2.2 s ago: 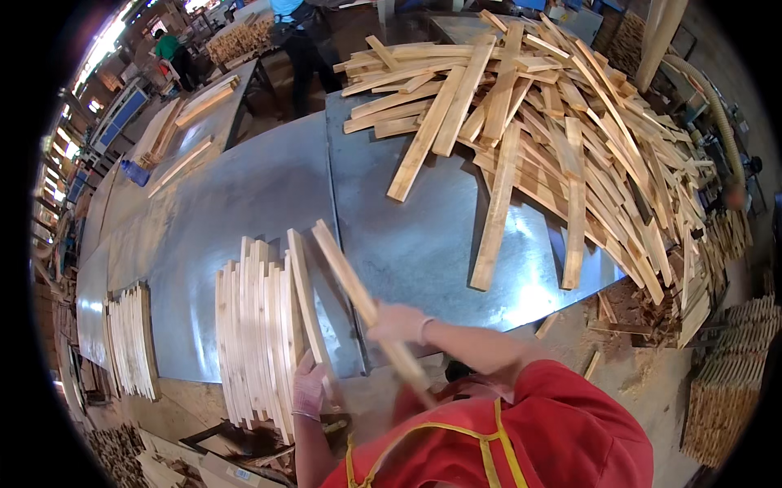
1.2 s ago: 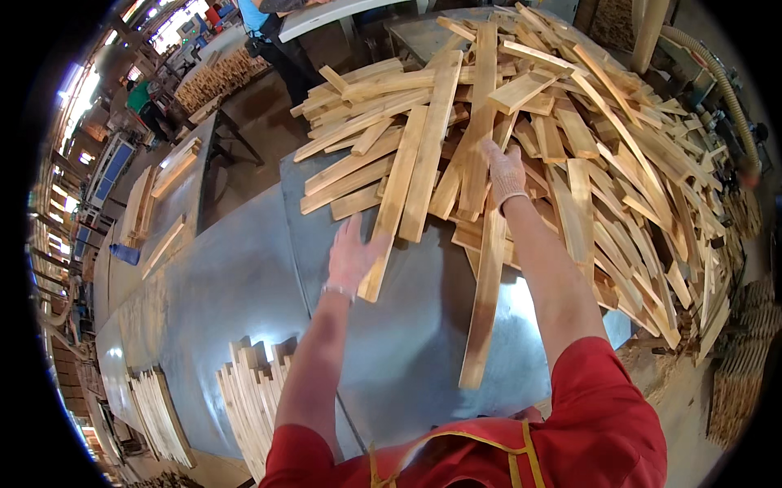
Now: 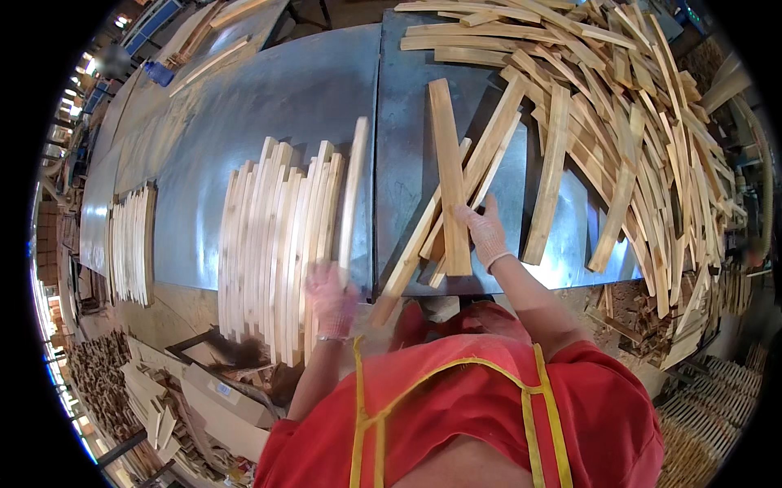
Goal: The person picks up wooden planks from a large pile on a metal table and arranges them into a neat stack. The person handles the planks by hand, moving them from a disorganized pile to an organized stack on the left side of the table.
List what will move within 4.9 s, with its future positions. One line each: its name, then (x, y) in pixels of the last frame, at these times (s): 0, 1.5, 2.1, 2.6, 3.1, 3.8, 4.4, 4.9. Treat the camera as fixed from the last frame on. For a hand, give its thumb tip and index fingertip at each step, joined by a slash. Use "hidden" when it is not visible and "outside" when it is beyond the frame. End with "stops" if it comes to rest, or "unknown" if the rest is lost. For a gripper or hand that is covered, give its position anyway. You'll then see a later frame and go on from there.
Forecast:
wooden plank: (351, 220) (347, 245) hidden hidden hidden hidden hidden hidden
tan wooden plank: (450, 177) (354, 243) hidden hidden hidden hidden hidden hidden
knotty wooden plank: (479, 165) (479, 165) (426, 208) (463, 207) (398, 213) (386, 230) (386, 230) hidden
wooden plank: (620, 189) (620, 189) (619, 193) (509, 234) (406, 215) (421, 241) (421, 241) hidden
tan wooden plank: hidden hidden (448, 109) (448, 109) (442, 104) (511, 51) hidden hidden
wooden plank: hidden hidden (541, 162) (541, 162) (541, 162) (541, 162) (511, 183) (387, 239)
wooden plank: hidden hidden hidden hidden hidden hidden (571, 214) (404, 230)
left hand: (345, 281)/(334, 265) (355, 319)/(332, 297) (404, 288)/(384, 256) (446, 281)/(436, 258) (394, 277)/(370, 255) (415, 271)/(400, 233) (483, 288)/(477, 256) (415, 310)/(397, 281)
right hand: (458, 207)/(475, 196) (369, 291)/(375, 280) (604, 189)/(628, 183) (474, 289)/(465, 274) (465, 166)/(474, 145) (543, 188)/(543, 189) (570, 218)/(568, 209) (408, 253)/(415, 253)

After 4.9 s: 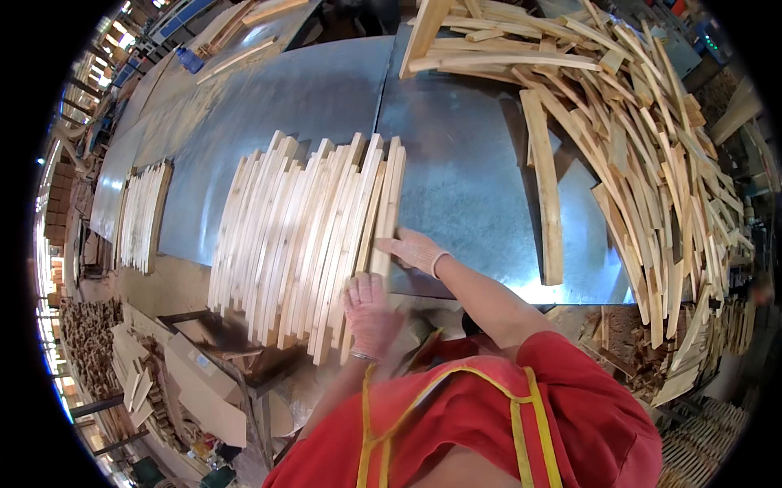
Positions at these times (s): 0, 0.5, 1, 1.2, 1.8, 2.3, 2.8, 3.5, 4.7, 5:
long tan wooden plank: (544, 183) (517, 202) (508, 178) (508, 178) (501, 220) (416, 227) (409, 219) (403, 226) hidden hidden
thick wooden plank: hidden (441, 137) (430, 134) (409, 148) (396, 214) (392, 210) (392, 210) hidden hidden hidden
wooden plank: hidden (482, 63) (485, 59) (477, 79) hidden hidden hidden hidden hidden hidden
wooden plank: hidden hidden hidden hidden (535, 118) (535, 118) (535, 118) (509, 158) (433, 226) (433, 226)
wooden plank: hidden hidden hidden hidden hidden (566, 116) (526, 115) hidden hidden hidden
small bunch of planks: hidden hidden hidden hidden hidden hidden hidden hidden (604, 214) (542, 235)
long wooden plank: hidden hidden hidden hidden hidden hidden hidden hidden (623, 109) (597, 153)
left hand: (391, 306)/(375, 275) (423, 244)/(396, 211) (445, 167)/(438, 165) (410, 223)/(400, 205) (393, 281)/(377, 251) (396, 279)/(376, 254) (406, 276)/(387, 240) (412, 255)/(401, 236) (609, 203)/(609, 210) (510, 303)/(509, 298)
right hand: (387, 248)/(397, 251) (510, 253)/(524, 225) (459, 62)/(459, 69) (465, 89)/(464, 94) (469, 231)/(486, 204) (506, 146)/(507, 131) (511, 127)/(509, 112) (487, 206)/(481, 203) (616, 205)/(621, 194) (539, 300)/(540, 280)

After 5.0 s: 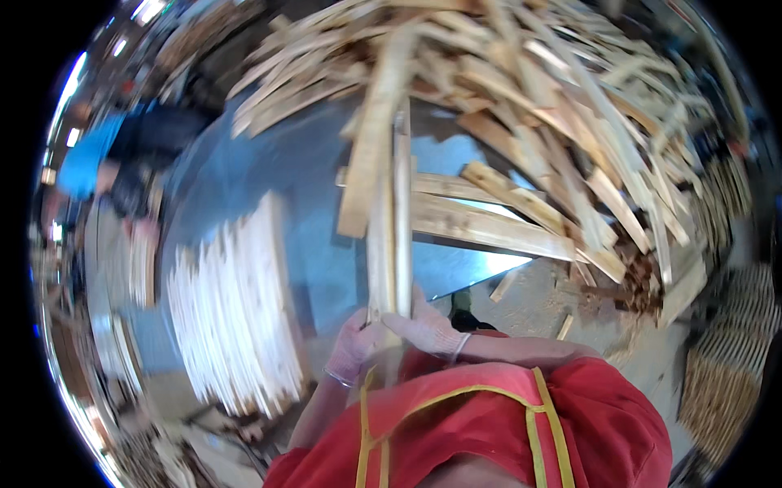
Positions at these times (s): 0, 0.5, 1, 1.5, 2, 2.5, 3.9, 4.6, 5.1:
small bunch of planks: (382, 238) (331, 273) (339, 291) (291, 266) hidden hidden hidden hidden hidden
long wooden plank: (376, 128) (302, 129) (302, 129) (302, 129) (345, 129) (298, 251) (299, 280) stops
rough-edged wooden plank: (403, 220) (367, 258) (419, 156) (429, 220) (517, 221) (662, 321) hidden hidden hidden
wide bundle of planks: hidden hidden hidden hidden (683, 271) (683, 271) (683, 271) (637, 230) (650, 264)
left hand: (379, 319)/(385, 311) (350, 356)/(351, 340) (344, 368)/(331, 333) (319, 303)/(290, 283) (338, 152)/(344, 148) (305, 284)/(287, 258) (629, 235)/(625, 235) (657, 241)/(658, 242) (649, 347)/(652, 329)
right hand: (390, 310)/(403, 283) (349, 300)/(352, 292) (441, 189)/(434, 167) (450, 275)/(450, 245) (513, 320)/(529, 273) (631, 336)/(649, 326) (672, 212)/(673, 192) (667, 239)/(656, 233) (650, 326)/(645, 316)

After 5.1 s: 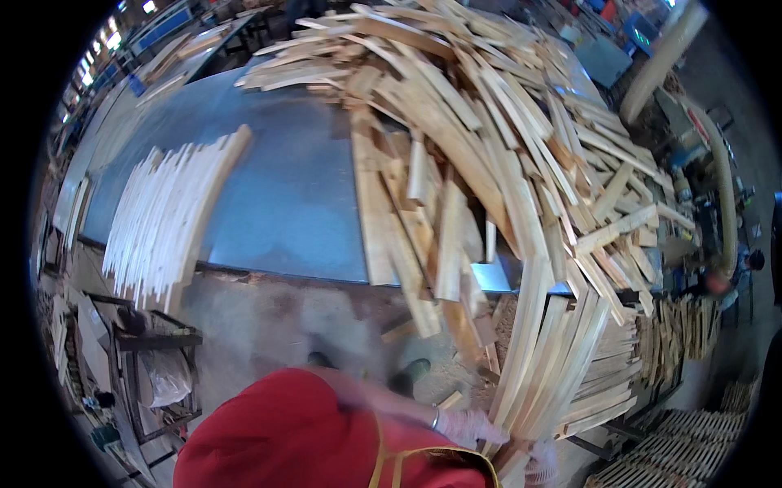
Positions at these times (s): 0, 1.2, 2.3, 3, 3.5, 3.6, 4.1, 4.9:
wide bundle of planks: (550, 366) (217, 227) (160, 124) (211, 218) (209, 210) (202, 214) (217, 233) (219, 233)
wooden plank: hidden hidden hidden hidden hidden hidden (158, 203) (156, 219)
left hand: (494, 445)/(509, 429) (168, 301)/(177, 302) (153, 169)/(150, 151) (196, 257)/(194, 236) (234, 256)/(225, 234) (234, 246)/(227, 227) (157, 211)/(157, 207) (171, 233)/(174, 229)
right hand: (507, 424)/(506, 411) (253, 198)/(274, 183) (195, 136)/(220, 102) (262, 191)/(284, 182) (246, 133)/(259, 130) (235, 133)/(245, 135) (214, 146)/(220, 134) (241, 212)/(254, 214)

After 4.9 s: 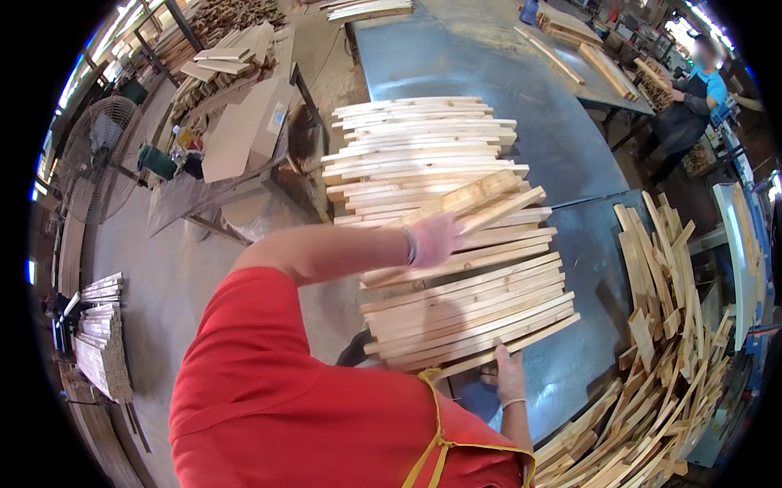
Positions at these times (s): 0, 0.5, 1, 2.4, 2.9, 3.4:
wide bundle of planks: (470, 311) (489, 269) (457, 141) stops
wooden plank: (452, 207) (448, 103) stops
small bunch of planks: hidden hidden hidden (574, 485) (586, 431) (520, 267)
left hand: (450, 262)/(456, 259) (439, 328)/(465, 313) (433, 176)/(444, 157) (577, 481)/(568, 482) (585, 413)/(576, 426) (491, 249)/(492, 257)
right hand: (503, 346)/(504, 347) (468, 296)/(463, 296) (491, 207)/(514, 196) outside (577, 433)/(600, 457) (507, 279)/(541, 273)

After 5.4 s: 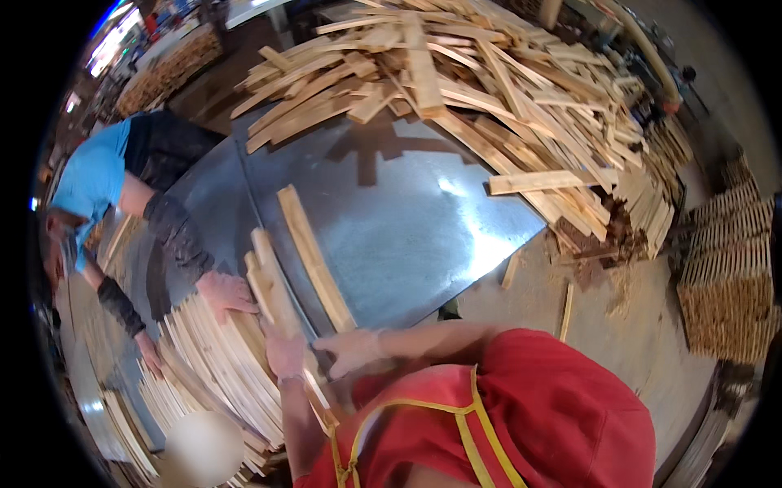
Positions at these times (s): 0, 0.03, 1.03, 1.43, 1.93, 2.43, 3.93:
small bunch of planks: (281, 311) (273, 320) (347, 279) (349, 279) (255, 332) (254, 371) (254, 371)
wooden plank: hidden hidden (281, 359) (270, 344) (244, 353) (242, 383) (242, 383)
tan wooden plank: (315, 259) (315, 259) (315, 259) (315, 259) (315, 259) (301, 300) hidden
loose bunch of planks: hidden hidden hidden hidden hidden (509, 169) (495, 194)
left hand: (299, 334)/(265, 320) (296, 341)/(263, 326) (361, 286)/(331, 276) (306, 373)/(290, 373) (299, 371)/(265, 367) (296, 348)/(281, 342) (463, 233)/(456, 230)
right hand: (334, 375)/(325, 352) (352, 351)/(343, 326) (336, 262)/(342, 230) (333, 259)/(334, 228) (280, 360)/(273, 330) (316, 334)/(312, 308) (502, 217)/(499, 212)

